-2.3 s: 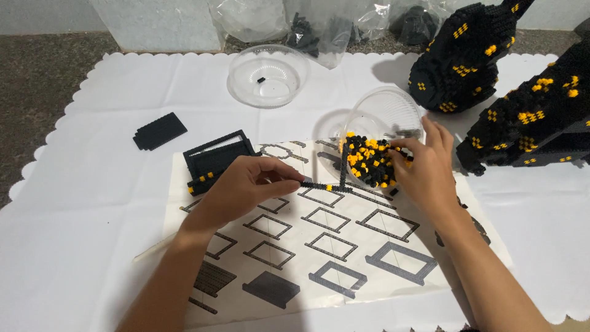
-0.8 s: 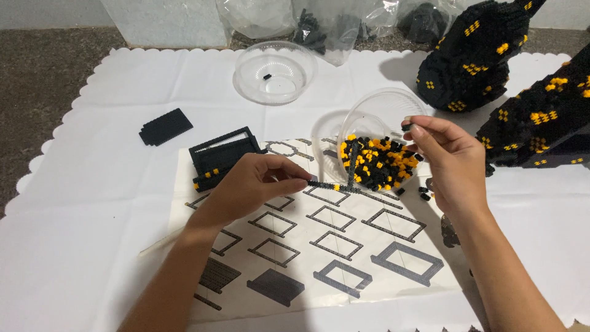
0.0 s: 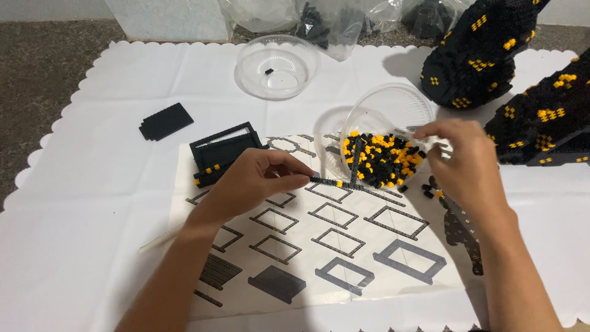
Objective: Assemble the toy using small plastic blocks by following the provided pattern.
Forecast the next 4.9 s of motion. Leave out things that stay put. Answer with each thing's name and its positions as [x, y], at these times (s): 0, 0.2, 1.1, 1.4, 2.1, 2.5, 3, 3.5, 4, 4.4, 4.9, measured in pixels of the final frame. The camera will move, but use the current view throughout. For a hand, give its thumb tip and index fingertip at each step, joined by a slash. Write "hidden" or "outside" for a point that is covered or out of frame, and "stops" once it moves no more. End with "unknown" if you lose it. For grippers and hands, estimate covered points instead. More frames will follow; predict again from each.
L-shaped black block assembly: [350, 184] [350, 184] [351, 185] [351, 185] [353, 182] [381, 188] [376, 188] [381, 186] [384, 182] stops
left hand: [307, 181]/[313, 178] [308, 181]/[314, 178] [305, 186]/[311, 176] [305, 187]/[312, 176] [309, 179]/[316, 176] [330, 191]/[331, 179] [337, 196]/[338, 176] [306, 169]/[312, 153] [291, 157]/[292, 139] [294, 165]/[297, 142] [296, 172]/[300, 150]
right hand: [438, 149]/[414, 137] [451, 148]/[426, 144] [407, 143]/[409, 142] [404, 152]/[404, 145] [422, 125]/[424, 126] [345, 195]/[336, 186] [347, 188]/[325, 184] [353, 188]/[327, 186] [359, 189]/[333, 180] [359, 187]/[336, 182] [359, 185]/[350, 174]

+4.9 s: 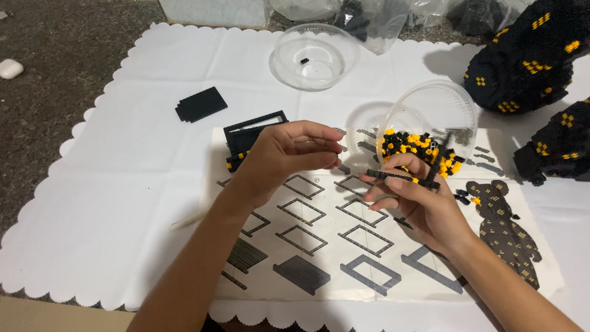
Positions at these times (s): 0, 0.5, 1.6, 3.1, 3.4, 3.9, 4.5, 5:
L-shaped black block assembly: [423, 181] [426, 179] [418, 179] [418, 181] [419, 181] [368, 197] [338, 218] [337, 217]
small white plastic hammer: [190, 220] [190, 220] [190, 220] [190, 220] [190, 220] [190, 220] [167, 240] [288, 223]
left hand: [332, 163]/[338, 141] [340, 171]/[345, 154] [357, 175]/[364, 164] [361, 181]/[363, 166] [362, 183]/[367, 168] [314, 205]/[318, 191] [245, 204]/[242, 195] [288, 223]/[294, 204]
right hand: [394, 183]/[383, 170] [395, 182]/[382, 168] [385, 186]/[373, 166] [382, 188]/[372, 168] [382, 188]/[377, 173] [362, 206]/[366, 156] [336, 224]/[328, 209] [338, 219]/[329, 209]

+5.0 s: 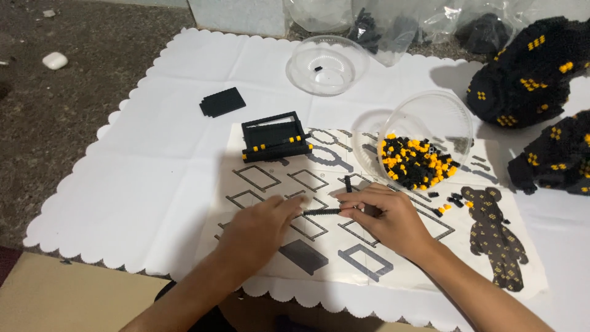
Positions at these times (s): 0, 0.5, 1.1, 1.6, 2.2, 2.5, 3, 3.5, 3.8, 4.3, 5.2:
small white plastic hammer: [301, 199] [312, 192] [300, 183] [305, 187] [299, 184] [296, 183] [298, 182] [306, 183] stops
bunch of loose black and yellow blocks: [457, 201] [457, 201] [455, 203] hidden hidden hidden [433, 133] hidden hidden hidden hidden
left hand: [297, 213]/[304, 197] [305, 204]/[315, 184] [285, 195]/[290, 177] [292, 199]/[298, 179] [289, 196]/[293, 175] [288, 195]/[292, 175] [287, 196]/[293, 176] [290, 198]/[295, 177] stops
right hand: [343, 213]/[336, 203] [342, 213]/[334, 199] [440, 213]/[457, 190] [425, 219]/[423, 200] [440, 231]/[425, 215] [440, 207]/[428, 193] [452, 146]/[435, 130] [467, 259]/[461, 252] [450, 243]/[448, 223] [419, 223]/[409, 206] [400, 213]/[398, 184]

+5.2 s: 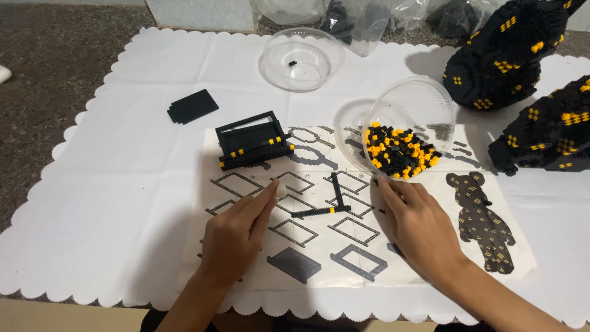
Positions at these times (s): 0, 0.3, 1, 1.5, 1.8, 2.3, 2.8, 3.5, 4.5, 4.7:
small white plastic hammer: [280, 190] [282, 191] [280, 189] [281, 189] [280, 190] [278, 188] [286, 198] [283, 208] [292, 206] [294, 210]
left hand: [272, 204]/[274, 180] [272, 204]/[276, 181] [272, 203]/[273, 179] [270, 202]/[274, 182] [269, 203]/[273, 181] [269, 201]/[272, 180] [277, 207]/[282, 201] [283, 219]/[288, 215] [287, 217]/[288, 213] [292, 222]/[293, 214]
right hand: [384, 204]/[379, 176] [389, 210]/[389, 196] [425, 230]/[421, 215] [427, 230]/[426, 222] [437, 135]/[439, 122] [416, 229]/[412, 224] [329, 221]/[319, 210] [330, 220]/[320, 212] [333, 220]/[324, 215] [333, 221]/[324, 214]

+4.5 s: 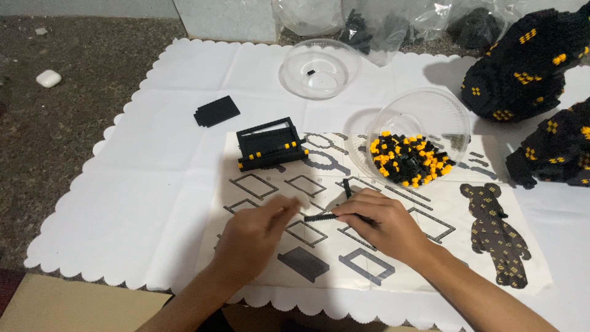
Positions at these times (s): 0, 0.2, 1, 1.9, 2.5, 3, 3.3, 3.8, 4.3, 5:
L-shaped black block assembly: [338, 215] [339, 215] [347, 202] [393, 174] [408, 165] [395, 172] [391, 173] stops
small white plastic hammer: [300, 202] [302, 206] [262, 191] [214, 194] stops
left hand: [295, 212]/[297, 210] [299, 218]/[302, 211] [259, 190]/[265, 182] [358, 178]/[359, 168] [304, 132]/[306, 127] [333, 167]/[334, 167] [335, 173]/[342, 168] [331, 172]/[339, 164] stops
right hand: [340, 219]/[331, 213] [339, 220]/[331, 213] [348, 207]/[341, 202] [380, 185]/[391, 143] [402, 169]/[398, 153] [390, 177]/[385, 164] [385, 178]/[379, 168] [396, 169]/[384, 164] [390, 174]/[380, 166] [391, 175]/[379, 162]

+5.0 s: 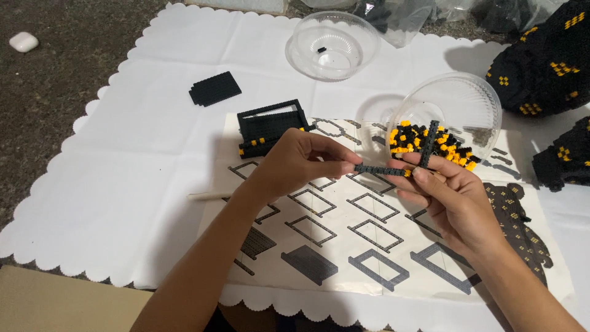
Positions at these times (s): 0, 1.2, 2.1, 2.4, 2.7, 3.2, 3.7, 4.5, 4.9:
L-shaped black block assembly: [416, 172] [406, 164] [392, 222] [392, 222] [365, 214] stops
tiny yellow block: hidden [469, 201] [383, 200] [366, 194] [349, 205] stops
left hand: [352, 168]/[357, 162] [351, 163]/[352, 152] [373, 210]/[375, 195] [369, 199]/[367, 191] [350, 213]/[354, 200] [344, 212]/[354, 199] [351, 210]/[354, 200] stops
right hand: [417, 173]/[402, 157] [488, 176]/[479, 176] [392, 212]/[385, 197] [373, 205]/[376, 188] [372, 220]/[366, 204] [373, 220]/[365, 208] stops

